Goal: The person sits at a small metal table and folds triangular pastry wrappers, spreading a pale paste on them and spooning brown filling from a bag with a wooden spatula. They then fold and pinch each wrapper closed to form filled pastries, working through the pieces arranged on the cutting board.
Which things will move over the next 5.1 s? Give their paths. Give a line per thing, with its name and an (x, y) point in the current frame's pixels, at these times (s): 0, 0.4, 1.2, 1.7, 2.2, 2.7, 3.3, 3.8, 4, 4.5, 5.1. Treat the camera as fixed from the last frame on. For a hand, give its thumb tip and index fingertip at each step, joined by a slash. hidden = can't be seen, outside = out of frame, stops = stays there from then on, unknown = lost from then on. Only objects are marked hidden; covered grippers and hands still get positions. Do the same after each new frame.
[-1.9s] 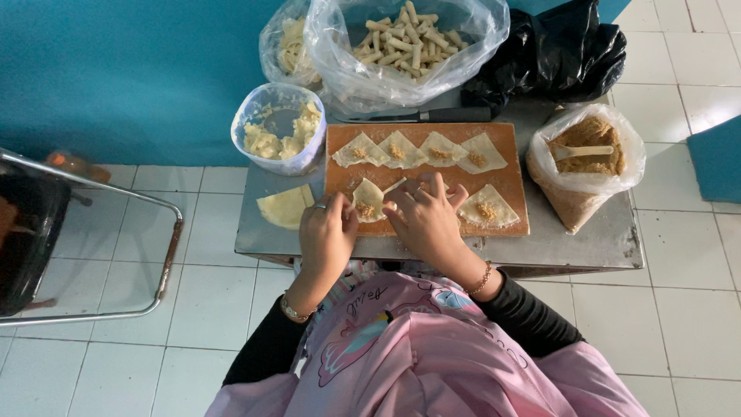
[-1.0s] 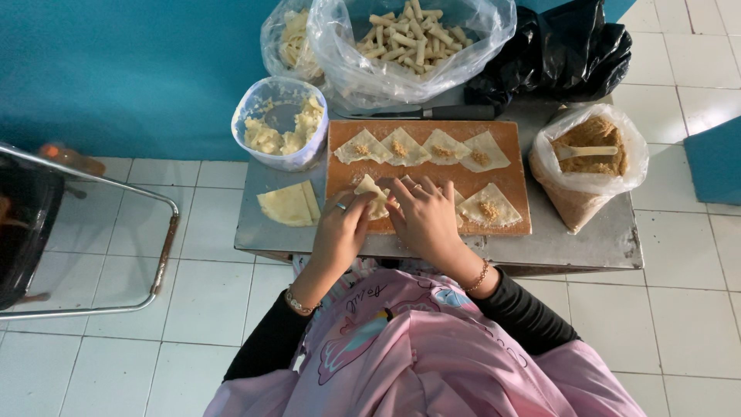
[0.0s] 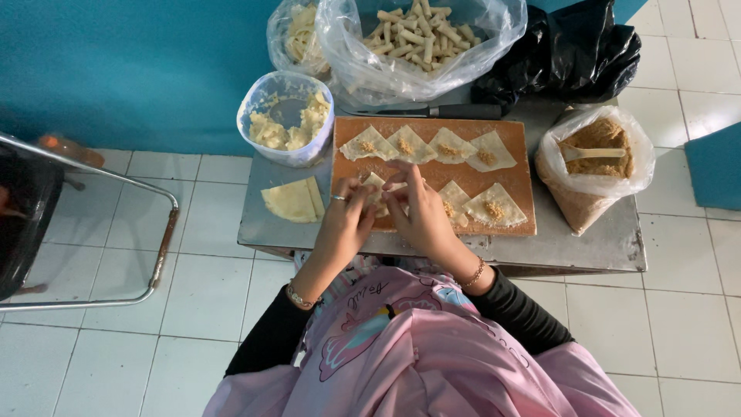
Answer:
filled triangular pastry wrapper: (375, 192) (374, 190) (371, 189) (370, 186) (369, 189) (367, 187) (367, 182) (369, 179) (368, 176) (369, 168) (373, 197)
left hand: (373, 208)/(374, 189) (373, 209)/(375, 200) (369, 210)/(371, 199) (370, 199)/(365, 194) (369, 203)/(367, 196) (368, 203)/(361, 199) (358, 204)/(365, 189) (359, 199)/(366, 168) (356, 202)/(363, 166) (345, 192)/(359, 151) (319, 194)/(329, 166)
right hand: (389, 196)/(393, 163) (392, 196)/(390, 170) (381, 207)/(377, 182) (378, 202)/(374, 196) (377, 209)/(374, 193) (379, 200)/(376, 195) (379, 199)/(376, 193) (388, 206)/(377, 179) (388, 197)/(378, 168) (379, 191)/(374, 162) (388, 202)/(372, 190)

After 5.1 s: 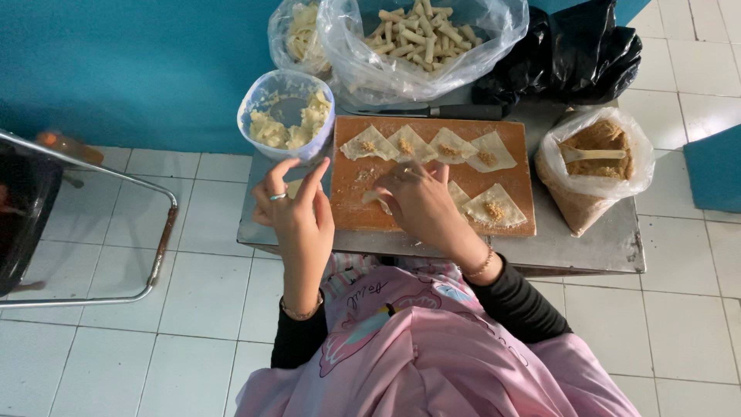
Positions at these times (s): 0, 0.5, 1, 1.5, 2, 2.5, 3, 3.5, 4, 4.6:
filled triangular pastry wrapper: (373, 197) (417, 51) hidden hidden hidden hidden hidden hidden hidden hidden
filled triangular pastry wrapper: (388, 206) (388, 206) (412, 200) (420, 200) (420, 196) (419, 198) (419, 198) (417, 199) (414, 196) (411, 196)
left hand: (319, 193)/(329, 165) (379, 202)/(372, 188) (385, 199)/(383, 196) (415, 194)/(416, 179) (404, 212)/(422, 192) (394, 216)/(418, 189) (403, 209)/(412, 190) (408, 207)/(407, 204) stops
right hand: (387, 201)/(372, 190) (424, 185)/(423, 166) (428, 210)/(431, 201) (431, 208)/(433, 186) (427, 209)/(430, 186) (433, 206)/(429, 180) (431, 203)/(427, 172) (445, 199)/(440, 172) (428, 204)/(425, 169) (431, 200)/(427, 166)

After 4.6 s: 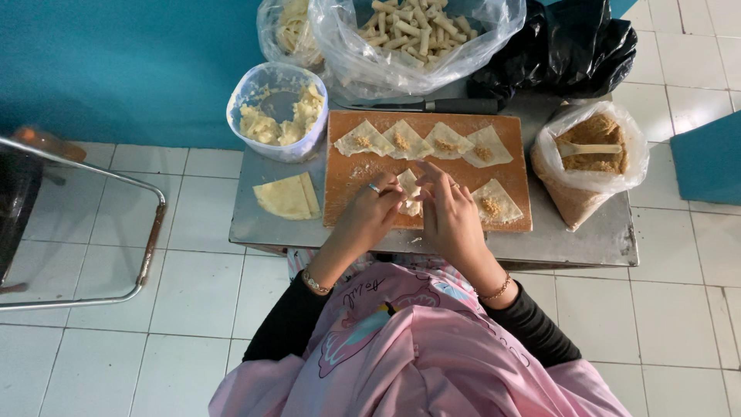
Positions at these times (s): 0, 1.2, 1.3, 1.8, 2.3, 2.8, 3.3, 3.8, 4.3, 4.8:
filled triangular pastry wrapper: (410, 193) (407, 188) (407, 188) (405, 187) (406, 186) (403, 183) (403, 181) (403, 174) (401, 170) (402, 165)
left hand: (400, 203)/(404, 195) (399, 204)/(400, 197) (400, 202)/(401, 196) (395, 201)/(393, 194) (402, 202)/(397, 193) (393, 201)/(399, 192) (388, 203)/(392, 191) (392, 199)/(395, 171) (379, 186)/(379, 153) (355, 185)/(355, 157)
right hand: (426, 195)/(422, 161) (411, 206)/(412, 178) (413, 202)/(411, 181) (415, 202)/(412, 195) (403, 206)/(409, 193) (413, 204)/(407, 192) (415, 199)/(408, 189) (415, 202)/(405, 182) (417, 191)/(405, 164) (419, 184)/(407, 162)

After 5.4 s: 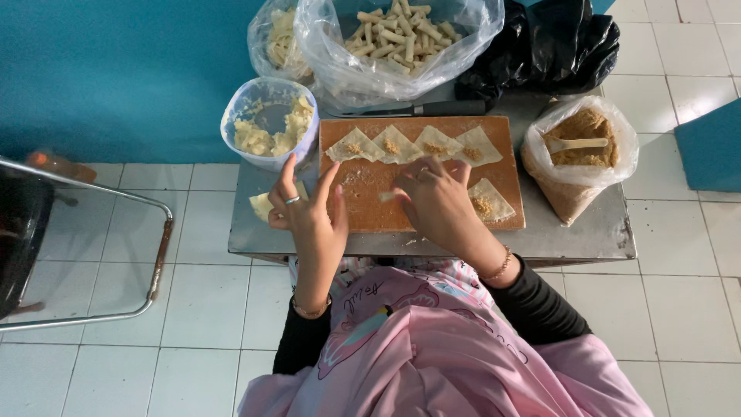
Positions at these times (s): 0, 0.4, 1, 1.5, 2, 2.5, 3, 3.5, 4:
filled triangular pastry wrapper: (390, 196) (372, 47) hidden hidden hidden hidden hidden hidden hidden
filled triangular pastry wrapper: hidden (435, 205) (436, 205) (434, 206) (418, 213) (419, 212) (420, 211) stops
left hand: (337, 192)/(337, 165) (374, 198)/(373, 177) (418, 219)/(408, 210) (413, 214)/(406, 214) (393, 220)/(387, 221) (400, 216)/(399, 203) (411, 214)/(411, 199) (411, 220)/(411, 216) (412, 237)/(415, 217)
right hand: (399, 199)/(395, 188) (407, 124)/(411, 66) (459, 208)/(464, 196) (459, 213)/(461, 204) (449, 221)/(456, 211) (438, 222)/(444, 213) (435, 217)/(446, 193) (432, 220)/(434, 195) (428, 225)/(427, 202)

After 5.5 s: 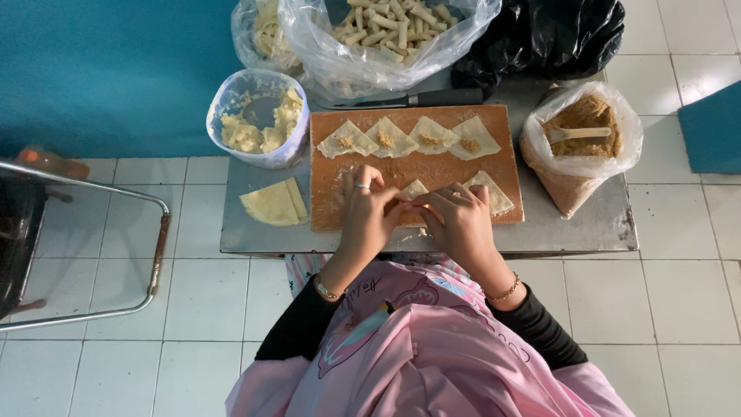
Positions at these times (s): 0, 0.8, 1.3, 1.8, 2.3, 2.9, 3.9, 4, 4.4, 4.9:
filled triangular pastry wrapper: (415, 195) (413, 193) (418, 191) (413, 181) (421, 178) (403, 213) hidden hidden hidden hidden
left hand: (408, 206)/(400, 200) (397, 217)/(409, 203) (409, 211)/(410, 180) (402, 216)/(410, 178) (394, 197)/(418, 166) (326, 181)/(329, 158) (455, 203)/(446, 194) (455, 203)/(449, 194) (480, 195)/(486, 175) (475, 206)/(483, 185)
right hand: (418, 211)/(418, 204) (417, 206)/(416, 198) (422, 208)/(417, 192) (430, 195)/(419, 180) (426, 195)/(420, 181) (410, 216)/(408, 204) (499, 207)/(509, 199) (498, 207)/(505, 201) (499, 204)/(515, 181) (488, 206)/(504, 175)

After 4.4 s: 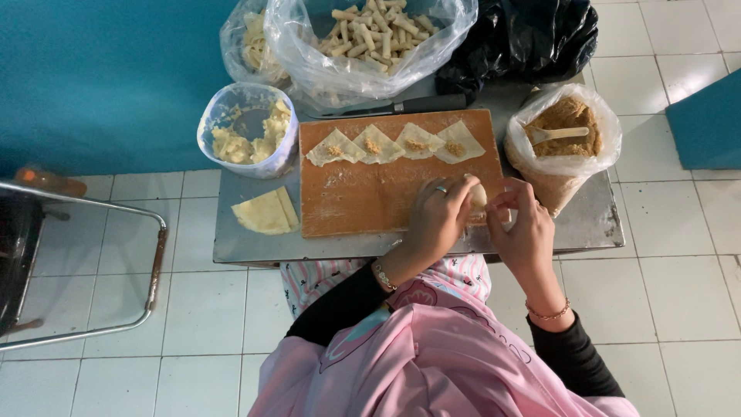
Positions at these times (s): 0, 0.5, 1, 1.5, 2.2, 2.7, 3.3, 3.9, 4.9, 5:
filled triangular pastry wrapper: (476, 196) (469, 193) (468, 195) (468, 191) (469, 190) (467, 189) (466, 188) (467, 184) (468, 171) (465, 169)
left hand: (470, 197)/(475, 178) (466, 209)/(472, 188) (467, 223)/(464, 204) (468, 207)/(458, 203) (466, 200)/(459, 194) (453, 208)/(458, 199) (460, 203)/(456, 201) (449, 208)/(454, 192) (444, 199)/(458, 164) (434, 189)/(453, 157)
right hand: (489, 206)/(503, 183) (479, 208)/(492, 177) (479, 219)/(480, 182) (480, 208)/(479, 192) (481, 213)/(477, 196) (477, 205)/(475, 200) (473, 204)/(472, 198) (482, 209)/(471, 189) (485, 195)/(467, 169) (485, 192)/(468, 168)

